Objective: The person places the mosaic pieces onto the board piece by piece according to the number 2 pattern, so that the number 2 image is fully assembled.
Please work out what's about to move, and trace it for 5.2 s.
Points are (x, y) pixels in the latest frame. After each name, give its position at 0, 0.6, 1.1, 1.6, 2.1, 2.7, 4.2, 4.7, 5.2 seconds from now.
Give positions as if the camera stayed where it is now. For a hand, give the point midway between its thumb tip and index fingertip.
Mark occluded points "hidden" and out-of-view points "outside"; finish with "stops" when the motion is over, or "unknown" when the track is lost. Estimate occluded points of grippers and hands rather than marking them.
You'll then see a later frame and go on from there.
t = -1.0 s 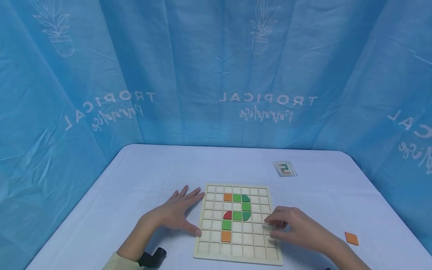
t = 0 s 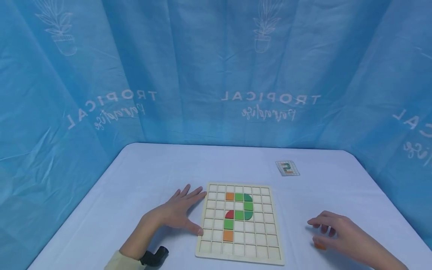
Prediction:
orange square mosaic tile: (320, 245) (319, 243) (314, 238) (302, 233) (287, 232) (271, 225) (240, 236) stops
right hand: (301, 231) (309, 244) (302, 241) (292, 234) (280, 232) (263, 226) (232, 237) (233, 236) (244, 231)

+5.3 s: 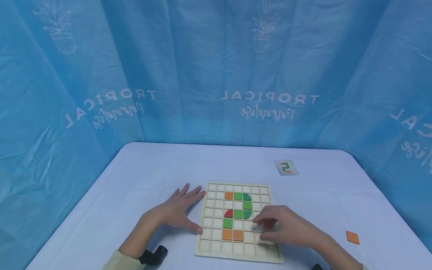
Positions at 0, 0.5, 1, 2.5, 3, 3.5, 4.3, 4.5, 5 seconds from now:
orange square mosaic tile: (352, 238) hidden hidden (352, 238) (350, 239) (340, 233) (310, 229) (305, 228) (288, 229)
right hand: (250, 229) (279, 223) (302, 223) (341, 238) (339, 238) (328, 232) (300, 229) (296, 228) (281, 229)

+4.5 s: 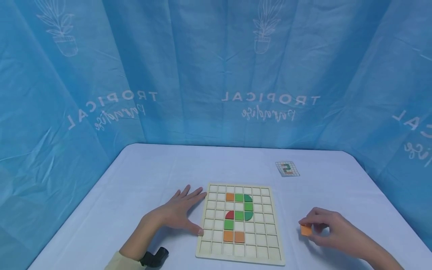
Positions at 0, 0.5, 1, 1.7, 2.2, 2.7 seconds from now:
orange square mosaic tile: (306, 230) (289, 231) (273, 231) (257, 235) (250, 238) (251, 237)
right hand: (297, 230) (282, 231) (265, 231) (248, 235) (242, 239) (245, 237)

